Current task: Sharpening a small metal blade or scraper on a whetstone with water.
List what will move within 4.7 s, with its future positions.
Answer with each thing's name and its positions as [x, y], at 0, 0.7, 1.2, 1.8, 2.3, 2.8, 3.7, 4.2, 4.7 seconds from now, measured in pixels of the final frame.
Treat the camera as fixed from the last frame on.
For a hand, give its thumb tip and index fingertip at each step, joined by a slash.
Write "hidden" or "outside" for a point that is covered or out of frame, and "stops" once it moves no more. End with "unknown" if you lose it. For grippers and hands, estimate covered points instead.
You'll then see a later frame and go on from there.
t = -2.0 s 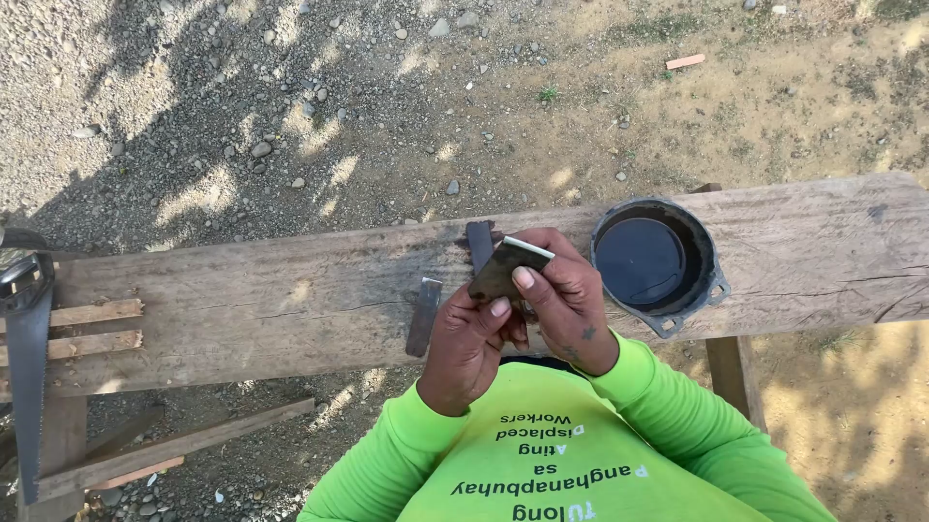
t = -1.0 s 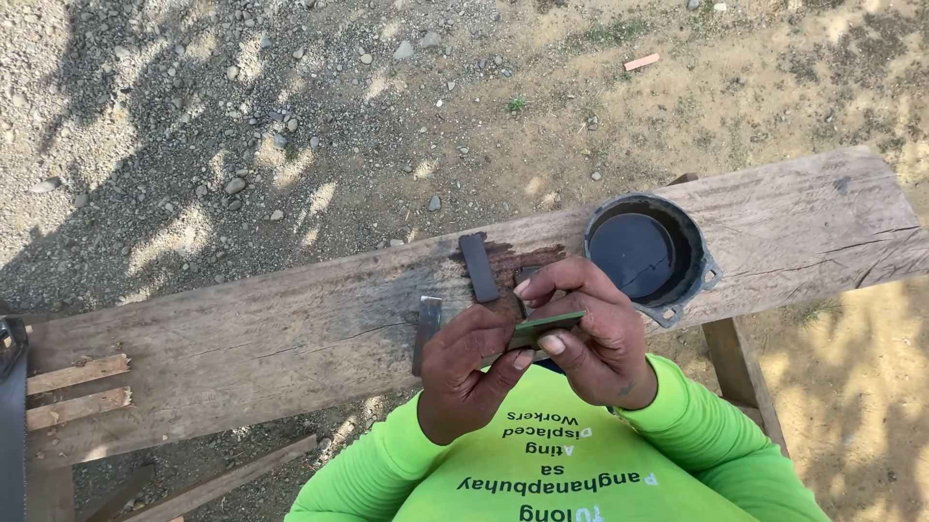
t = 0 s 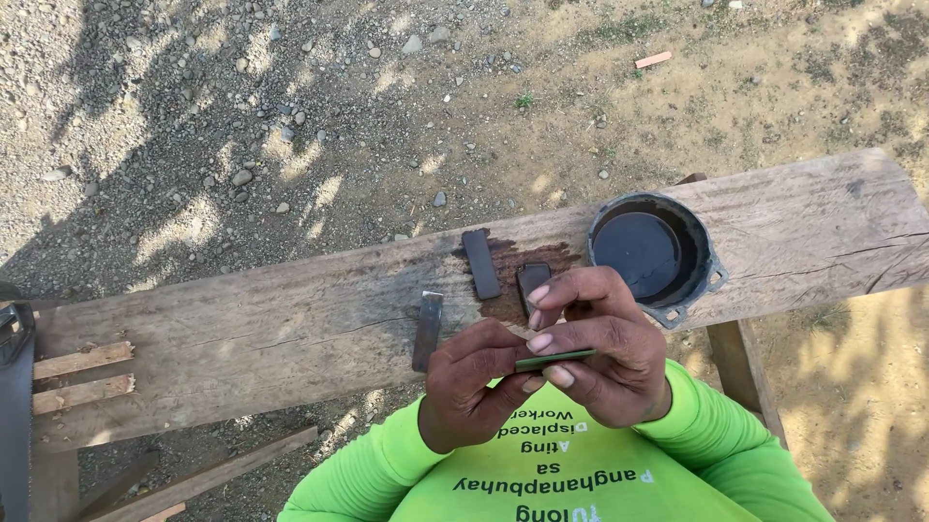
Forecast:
flat dark steel plane blade: [553, 360] [557, 348] [553, 341] [546, 329] [544, 326] [554, 337] [607, 322] [576, 318] [563, 329]
left hand: [543, 378]/[542, 348] [547, 377]/[545, 350] [531, 346]/[526, 327] [529, 349]/[518, 337] [527, 347]/[519, 332] [535, 360]/[524, 333] [574, 359]/[563, 331] [558, 398]/[544, 282] [552, 390]/[550, 309]
right hand: [553, 366]/[541, 341] [557, 358]/[543, 314] [565, 349]/[546, 330] [626, 301]/[543, 319] [550, 331]/[540, 312] [566, 340]/[535, 328] [611, 311]/[581, 334] [599, 311]/[567, 319] [578, 332]/[558, 337]

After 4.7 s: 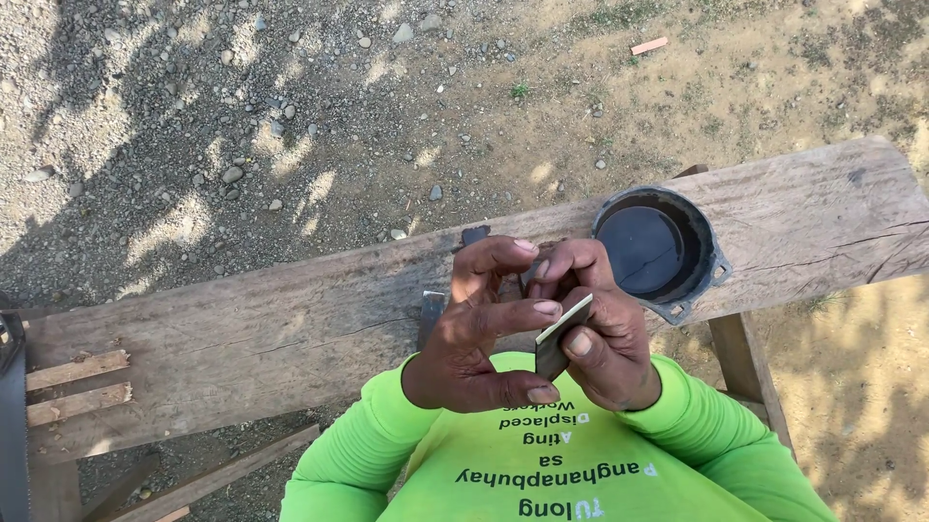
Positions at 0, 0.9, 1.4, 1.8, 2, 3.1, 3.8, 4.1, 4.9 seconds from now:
flat dark steel plane blade: [560, 336] [555, 346] [554, 351] [551, 396] [549, 397] [564, 423] [574, 355] [557, 330] [555, 346]
left hand: [550, 399]/[547, 318] [545, 411]/[524, 328] [543, 414]/[531, 347] [544, 461]/[565, 355] [545, 460]/[561, 360] [562, 475]/[588, 402] [568, 356]/[570, 320] [550, 327]/[543, 313] [565, 339]/[586, 297]
right hand: [576, 341]/[555, 343] [573, 350]/[545, 351] [573, 355]/[549, 355] [575, 399]/[540, 395] [575, 402]/[538, 397] [585, 398]/[563, 411] [605, 307]/[548, 372] [606, 304]/[530, 353] [600, 322]/[525, 354]

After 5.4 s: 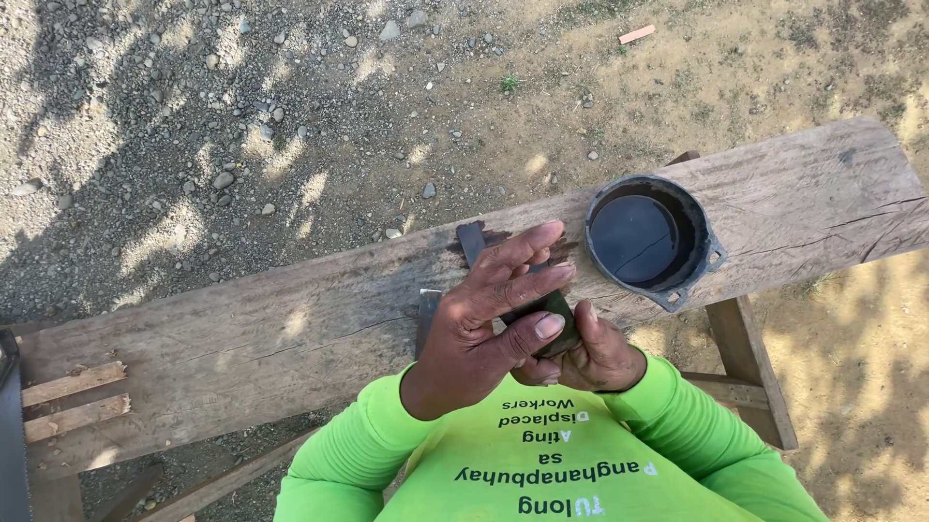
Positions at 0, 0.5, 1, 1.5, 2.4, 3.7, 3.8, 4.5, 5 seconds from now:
flat dark steel plane blade: [549, 323] [552, 315] [551, 313] [534, 323] [549, 291] [524, 252] [516, 255] [526, 274] [526, 273]
left hand: [550, 326]/[566, 276] [539, 329]/[555, 278] [527, 342]/[499, 228] [544, 300]/[480, 197] [493, 267]/[410, 198] [518, 264]/[531, 231] [519, 247]/[512, 240] [524, 274]/[517, 267] [524, 274]/[519, 274]
right hand: [593, 300]/[526, 341] [596, 295]/[528, 345] [602, 289]/[521, 335] [583, 314]/[511, 335] [597, 275]/[517, 319] [595, 287]/[595, 231] [578, 281]/[577, 243] [540, 270]/[538, 270] [534, 265]/[538, 276]

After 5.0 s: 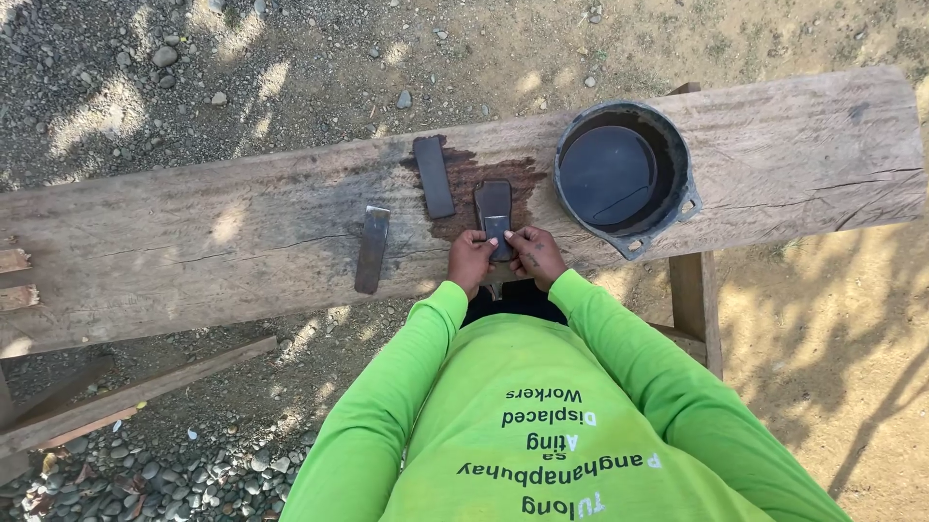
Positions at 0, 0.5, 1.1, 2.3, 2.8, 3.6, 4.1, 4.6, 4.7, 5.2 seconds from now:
left hand: [496, 238]/[492, 237] [495, 238]/[495, 251] [495, 229]/[497, 244] [498, 224]/[496, 237] [497, 221]/[494, 234] [496, 225]/[494, 238] [495, 233]/[491, 244] [495, 220]/[492, 235] [495, 219]/[493, 232] [494, 228]/[494, 242]

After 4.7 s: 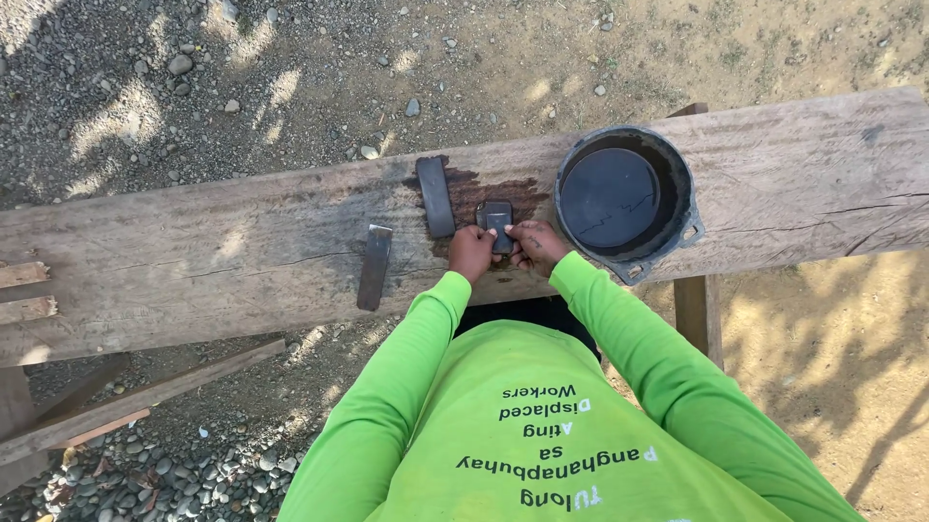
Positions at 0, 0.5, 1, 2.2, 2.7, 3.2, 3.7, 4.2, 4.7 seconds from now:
flat dark steel plane blade: [499, 233] [500, 243] [499, 255] [498, 234] [498, 245] [496, 253] [497, 255] [499, 257] [501, 247]
left hand: [495, 230]/[494, 244] [495, 240]/[494, 253] [496, 248]/[495, 263] [493, 231]/[491, 245] [494, 239]/[491, 252] [493, 245]/[492, 259] [494, 250]/[493, 263] [496, 256]/[494, 269] [497, 246]/[495, 259]
right hand: [508, 227]/[514, 239] [509, 236]/[514, 250] [509, 244]/[512, 256] [506, 227]/[509, 240] [506, 235]/[513, 247] [505, 241]/[511, 255] [505, 246]/[511, 259] [507, 252]/[515, 264] [508, 243]/[513, 256]

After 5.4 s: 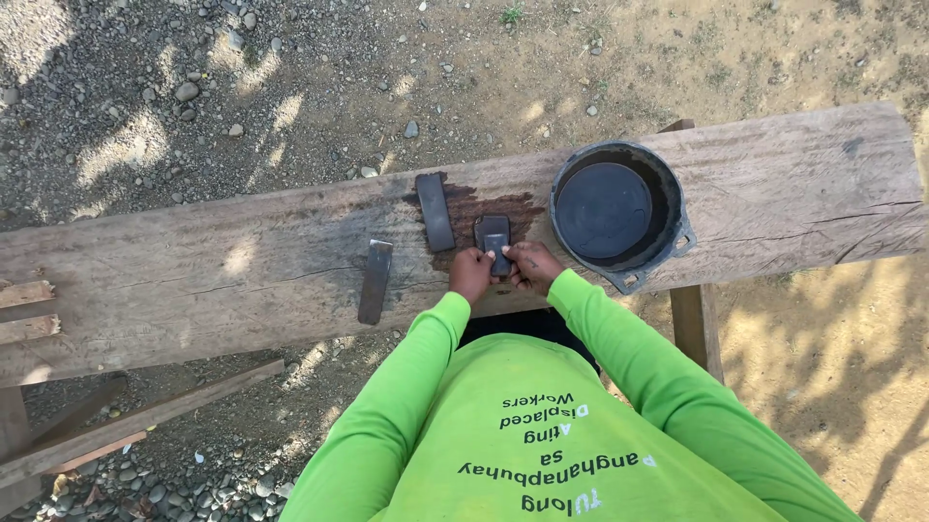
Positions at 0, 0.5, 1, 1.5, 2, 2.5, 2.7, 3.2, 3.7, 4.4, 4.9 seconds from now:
flat dark steel plane blade: [496, 255] [497, 263] [499, 256] [497, 264] [497, 261] [495, 257] [496, 278] [494, 285] [493, 284] [492, 248] [494, 253]
left hand: [493, 252]/[491, 264] [495, 260]/[493, 272] [494, 256]/[492, 268] [494, 261]/[491, 272] [494, 258]/[491, 268] [491, 254]/[488, 267] [494, 276]/[492, 287] [492, 281]/[490, 293] [491, 279]/[489, 294] [490, 246]/[486, 256] [491, 250]/[488, 261]
right hand: [505, 247]/[509, 260] [506, 254]/[512, 268] [506, 251]/[513, 264] [505, 255]/[510, 268] [505, 252]/[510, 265] [503, 247]/[509, 261] [503, 273]/[511, 285] [502, 277]/[510, 290] [500, 277]/[507, 290] [499, 240]/[506, 253] [502, 245]/[507, 258]

